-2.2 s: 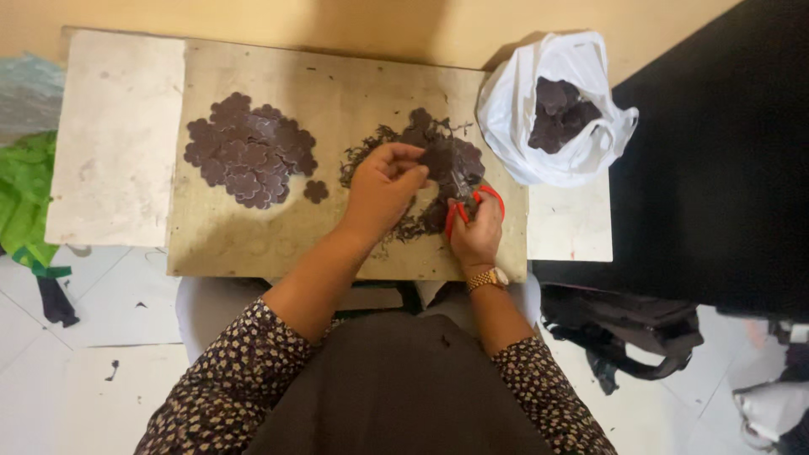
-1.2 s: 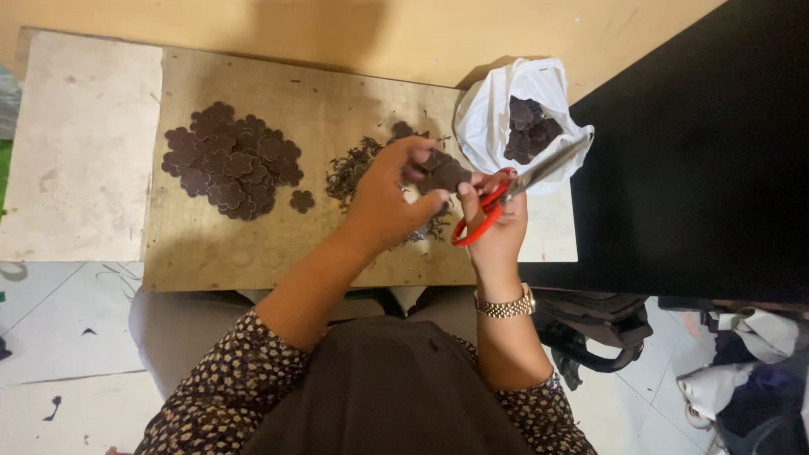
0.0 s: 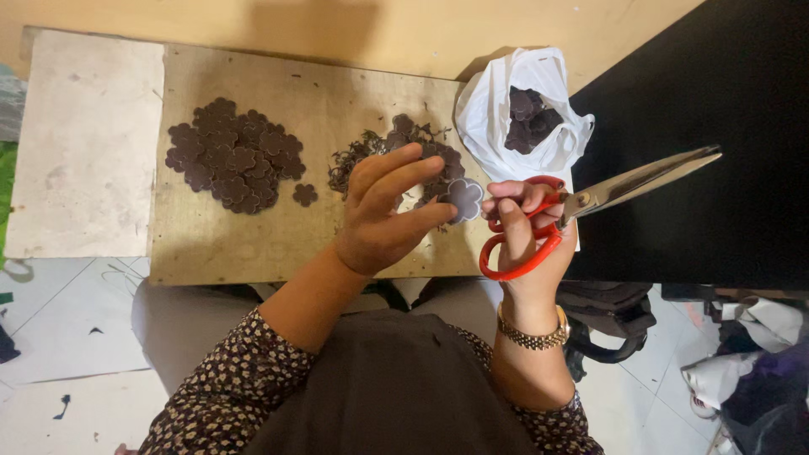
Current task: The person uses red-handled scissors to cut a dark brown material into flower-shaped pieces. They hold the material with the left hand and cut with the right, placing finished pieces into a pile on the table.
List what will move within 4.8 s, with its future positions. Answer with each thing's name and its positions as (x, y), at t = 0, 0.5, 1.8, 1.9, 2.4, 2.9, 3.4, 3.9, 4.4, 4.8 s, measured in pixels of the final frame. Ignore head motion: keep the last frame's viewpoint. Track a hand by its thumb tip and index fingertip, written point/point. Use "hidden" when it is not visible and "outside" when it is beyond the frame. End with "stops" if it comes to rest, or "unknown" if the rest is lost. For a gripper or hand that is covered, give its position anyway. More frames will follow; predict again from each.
red-handled scissors: (578, 203) (525, 195) (468, 211) (472, 209) (467, 211) (465, 209) stops
dark brown piece with flower outline: (464, 200) (484, 147) (471, 148) (470, 154) (461, 155) (466, 155) (462, 152) (459, 152) stops
left hand: (444, 205)/(450, 207) (462, 158)/(471, 138) (466, 168)/(451, 130) (468, 172)/(457, 141) (466, 166)/(455, 156) (470, 167)/(458, 157) (468, 163)/(453, 156) (465, 165)/(449, 156) (463, 163)/(448, 156) (457, 160)/(443, 151)
right hand: (507, 203)/(524, 206) (487, 211)/(489, 194) (453, 223)/(428, 212) (464, 221)/(435, 204) (454, 227)/(425, 204) (456, 217)/(428, 196) (468, 214)/(426, 196) (461, 221)/(428, 213) (465, 214)/(432, 217) (460, 208)/(437, 220)

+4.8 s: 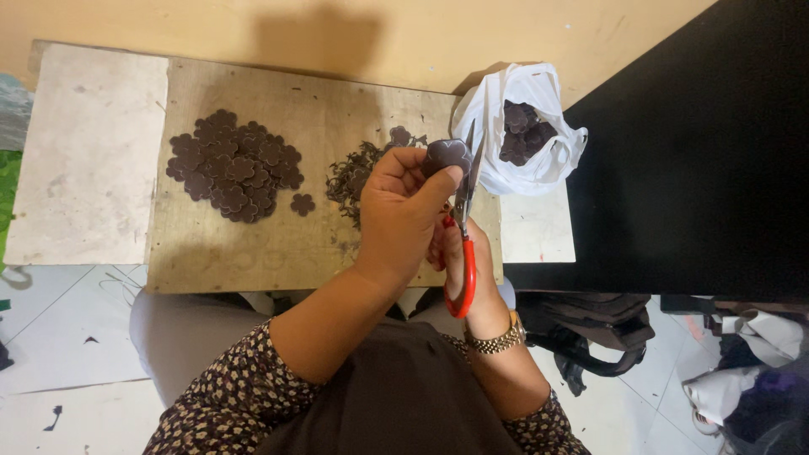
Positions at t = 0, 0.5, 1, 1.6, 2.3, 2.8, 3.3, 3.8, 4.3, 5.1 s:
dark brown piece with flower outline: (447, 161) (442, 159) (441, 158) (436, 164) (435, 167) (435, 170) (438, 173) (437, 176) (442, 179) (446, 184)
left hand: (451, 171)/(437, 162) (448, 170)/(434, 161) (447, 169)/(436, 157) (442, 176)/(435, 161) (437, 175)/(430, 156) (436, 182)/(428, 152) (440, 184)/(428, 152) (439, 187)/(429, 156) (444, 188)/(441, 182) (444, 192)/(440, 189)
right hand: (455, 218)/(433, 229) (449, 229)/(434, 242) (450, 226)/(433, 239) (448, 235)/(440, 248) (447, 239)/(439, 250) (444, 243)/(437, 249) (448, 242)/(438, 246) (444, 244)/(426, 238) (452, 246)/(425, 221) (463, 253)/(425, 228)

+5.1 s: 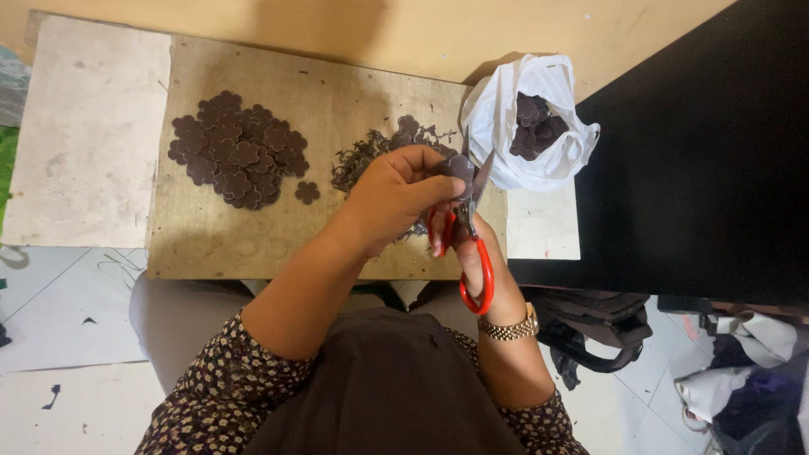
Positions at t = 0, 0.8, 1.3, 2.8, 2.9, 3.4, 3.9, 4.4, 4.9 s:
dark brown piece with flower outline: (456, 177) (464, 192) (447, 196) (450, 191) (449, 189) (446, 186) (445, 182) (440, 176) (442, 166)
left hand: (454, 186)/(449, 182) (461, 201)/(454, 198) (455, 197)/(449, 196) (454, 192)/(450, 191) (454, 192)/(449, 189) (451, 186)/(447, 186) (451, 182)/(446, 183) (447, 179)/(445, 178) (447, 178)/(448, 169)
right hand: (472, 249)/(432, 221) (471, 245)/(438, 228) (480, 256)/(434, 243) (461, 241)/(447, 246) (461, 241)/(450, 249) (460, 240)/(451, 251) (458, 238)/(439, 229) (454, 238)/(449, 252) (453, 232)/(444, 245)

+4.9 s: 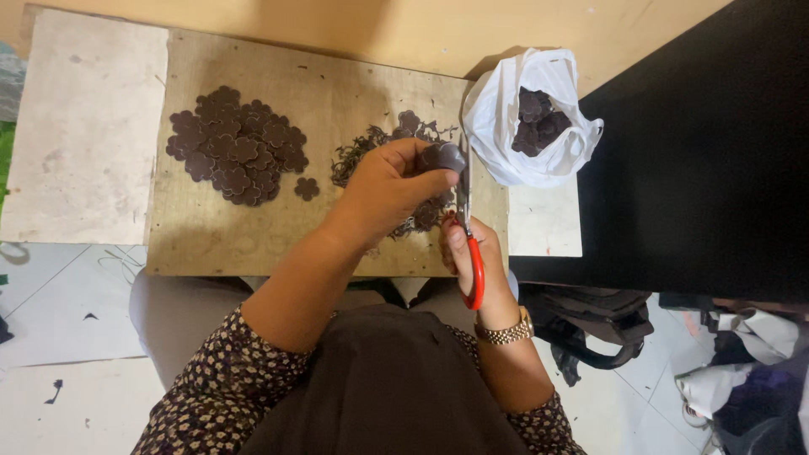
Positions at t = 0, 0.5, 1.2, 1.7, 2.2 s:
red-handled scissors: (463, 212) (456, 213) (457, 212) (453, 213) (419, 218)
dark brown piece with flower outline: (442, 162) (441, 163) (442, 163) (436, 163) (402, 177)
left hand: (448, 174)/(449, 166) (448, 169)/(448, 175) (445, 174)/(443, 180) (439, 173)/(440, 180) (408, 188)/(412, 184)
right hand: (454, 229)/(445, 242) (454, 227)/(433, 236) (450, 229)/(440, 243) (445, 228)/(438, 244) (408, 240)/(407, 249)

